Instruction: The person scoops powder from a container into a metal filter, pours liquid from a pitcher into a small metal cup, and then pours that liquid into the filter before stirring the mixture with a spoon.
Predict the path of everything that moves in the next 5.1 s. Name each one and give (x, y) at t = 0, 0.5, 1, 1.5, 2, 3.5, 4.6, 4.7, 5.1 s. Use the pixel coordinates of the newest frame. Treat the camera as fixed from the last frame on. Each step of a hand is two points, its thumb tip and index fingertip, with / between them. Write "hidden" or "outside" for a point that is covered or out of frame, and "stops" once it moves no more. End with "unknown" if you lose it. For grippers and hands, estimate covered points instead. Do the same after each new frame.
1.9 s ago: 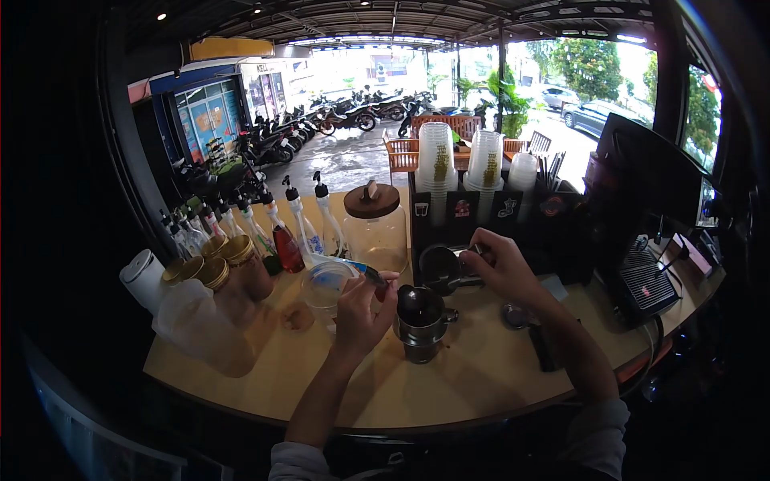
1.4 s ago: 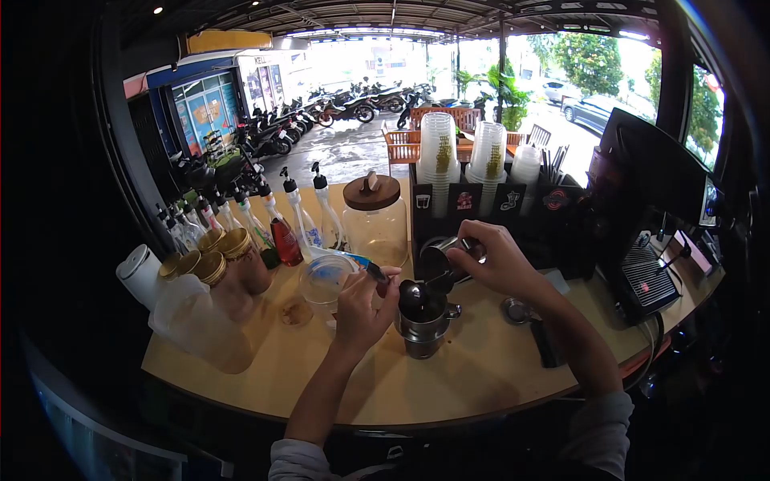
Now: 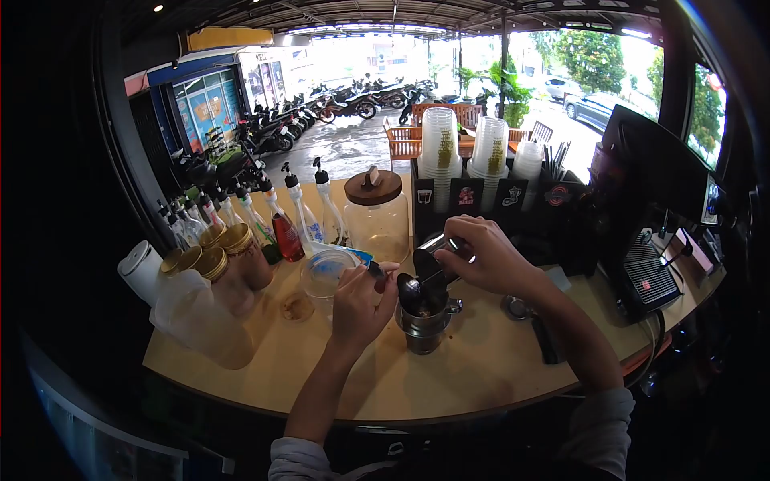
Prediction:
small steel pitcher: (438, 257) (434, 256) (446, 253) (441, 260) (469, 255) (477, 293) stops
long metal spoon: (392, 278) (392, 280) (392, 282) (393, 283) (395, 284) (444, 299) (443, 303) (440, 313) (449, 295)
right hand: (441, 254)/(456, 244) (440, 247)/(453, 238) (453, 246)/(466, 236) (445, 257)/(459, 245) (487, 233)/(504, 240) (451, 309)/(448, 296) (451, 324)/(448, 313) (454, 327)/(451, 317) (461, 310)/(457, 301)

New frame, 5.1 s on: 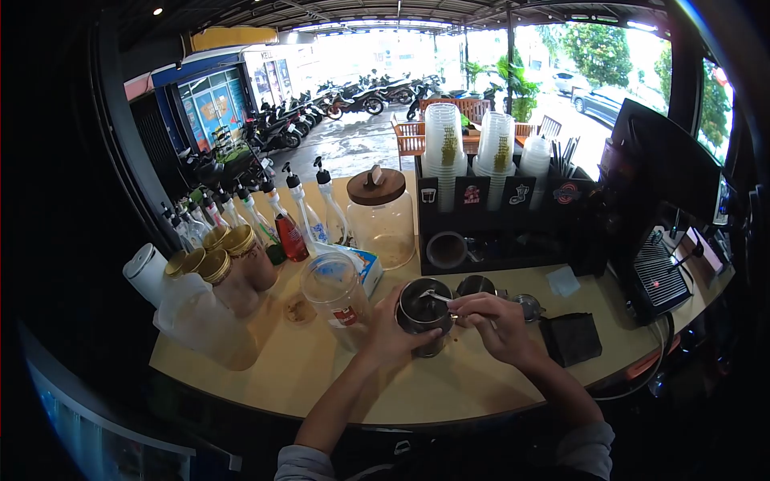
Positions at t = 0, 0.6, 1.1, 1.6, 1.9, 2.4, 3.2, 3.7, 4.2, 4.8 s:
long metal spoon: (451, 302) (457, 300) (460, 291) (465, 284) (464, 282) (457, 284) (456, 281) (452, 270) (444, 265) (447, 264)
left hand: (442, 331)/(420, 282) (432, 321)/(432, 264) (426, 323)/(430, 268) (430, 322)/(433, 268) (433, 325)/(431, 270) (431, 328)/(434, 271) (432, 322)/(426, 268) (425, 327)/(434, 268) (427, 322)/(424, 265) (437, 318)/(417, 262)
right hand: (463, 317)/(460, 308) (490, 287)/(476, 290) (498, 269)/(486, 270) (490, 260)/(478, 265) (484, 258)/(474, 261) (466, 260)/(458, 263) (465, 254)/(460, 257) (454, 238)/(451, 248) stops

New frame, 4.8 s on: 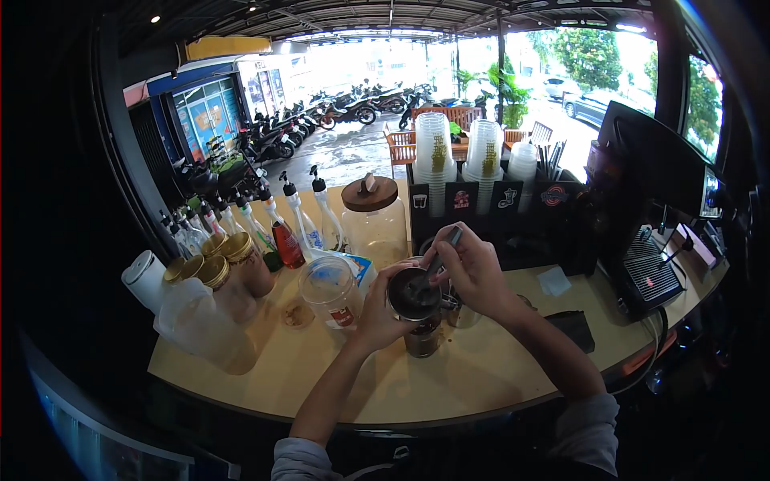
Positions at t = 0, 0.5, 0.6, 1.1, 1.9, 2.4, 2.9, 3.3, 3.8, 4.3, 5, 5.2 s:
long metal spoon: (437, 262) (438, 265) (435, 276) (435, 281) (442, 277) (471, 263) (469, 265) (469, 268) (458, 286) (534, 303) (472, 350) (470, 345)
right hand: (439, 241)/(437, 244) (447, 240)/(443, 242) (441, 254)/(437, 255) (449, 253)/(443, 255) (449, 250)/(444, 255) (506, 227)/(492, 228) (511, 231)/(500, 232) (511, 236)/(499, 238) (467, 260)/(458, 267) (545, 281)/(539, 283) (489, 361)/(486, 345) (494, 313)/(499, 297)

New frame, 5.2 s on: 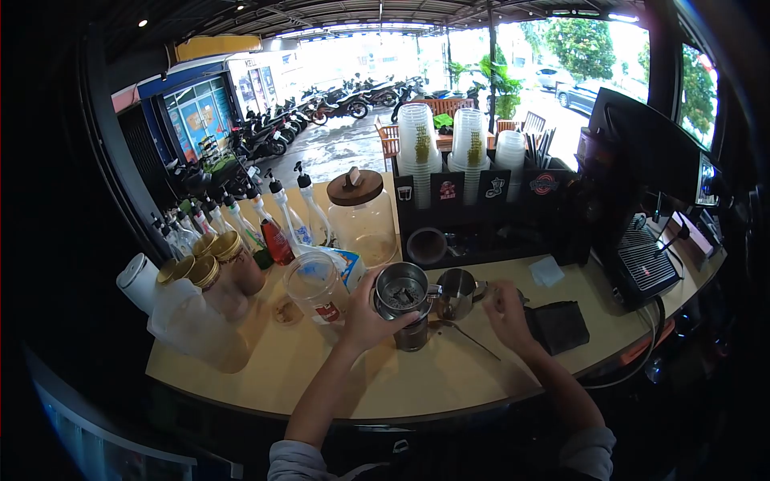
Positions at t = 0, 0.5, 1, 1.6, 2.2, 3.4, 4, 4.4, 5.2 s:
small steel pitcher: (455, 293) (457, 280) (429, 240) (406, 244) (406, 247) (409, 244) (391, 247) stops
right hand: (483, 305)/(487, 289) (484, 268)/(484, 278) (460, 218)/(473, 222) (433, 231)/(452, 220) (424, 235)/(441, 225) (421, 240)/(433, 229) (397, 248)/(417, 236) (402, 255)/(415, 241) (399, 259)/(408, 244)

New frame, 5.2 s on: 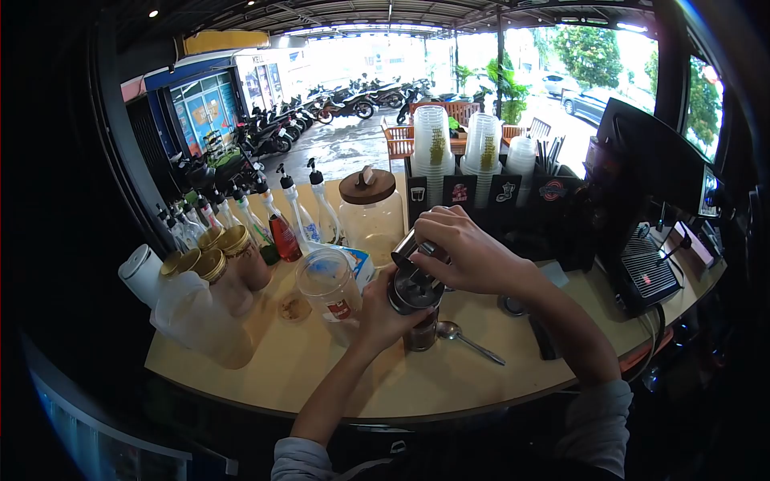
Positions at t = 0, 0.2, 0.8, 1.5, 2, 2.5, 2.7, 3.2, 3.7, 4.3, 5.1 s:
small steel pitcher: (417, 249) (419, 251) (430, 247) (475, 238) (477, 291) (470, 302) stops
clear plastic jar with red label: (330, 292) (330, 292) (330, 292) (330, 292) (330, 292) (330, 292) (330, 292) (339, 293) (364, 312) (363, 310) (358, 306)
left hand: (432, 306)/(404, 263) (432, 306)/(406, 264) (424, 304)/(401, 264) (427, 303)/(396, 260) (427, 315)/(400, 269) (431, 321)/(399, 266) (374, 312)/(337, 269) (355, 337)/(340, 292) (356, 336)/(328, 290) (346, 332)/(321, 291) (343, 331)/(318, 291)
right hand: (419, 258)/(428, 243) (418, 262)/(429, 249) (433, 272)/(433, 258) (487, 217)/(503, 223) (502, 270)/(504, 280) (496, 285)/(496, 292) (500, 262)/(505, 259) (346, 279)/(338, 271) (369, 313)/(367, 308) (357, 295)/(351, 293) (353, 317)/(349, 314)

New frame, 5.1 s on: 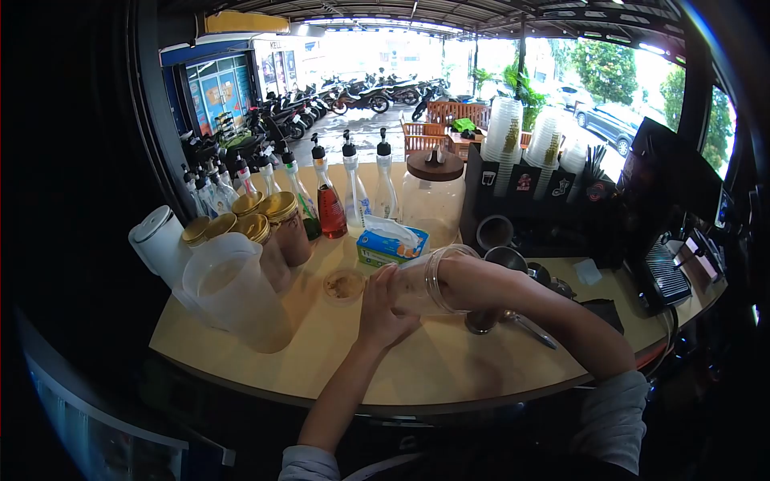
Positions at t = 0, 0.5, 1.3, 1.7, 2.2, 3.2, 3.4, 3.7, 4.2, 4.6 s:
clear plastic jar with red label: (431, 284) (426, 278) (414, 270) stops
white plastic spoon: hidden (435, 276) (461, 248) (527, 244) (537, 247) (536, 269) (537, 269) (541, 255) (535, 251) (477, 221)
left hand: (414, 309)/(395, 264) (416, 306)/(391, 262) (428, 309)/(392, 268) (440, 309)/(406, 271) (442, 308)/(412, 271) (442, 310)/(414, 272) (441, 310)/(412, 273) (439, 310)/(411, 274) (439, 311)/(410, 274) (435, 311)/(394, 275)
right hand: (444, 290)/(436, 288) (459, 271)/(453, 270) (497, 244)/(489, 244) (555, 242)/(548, 240) (558, 257)/(554, 248) (559, 278)/(555, 271) (560, 280)/(556, 271) (565, 266)/(560, 258) (559, 263)/(555, 255) (506, 224)/(500, 216)

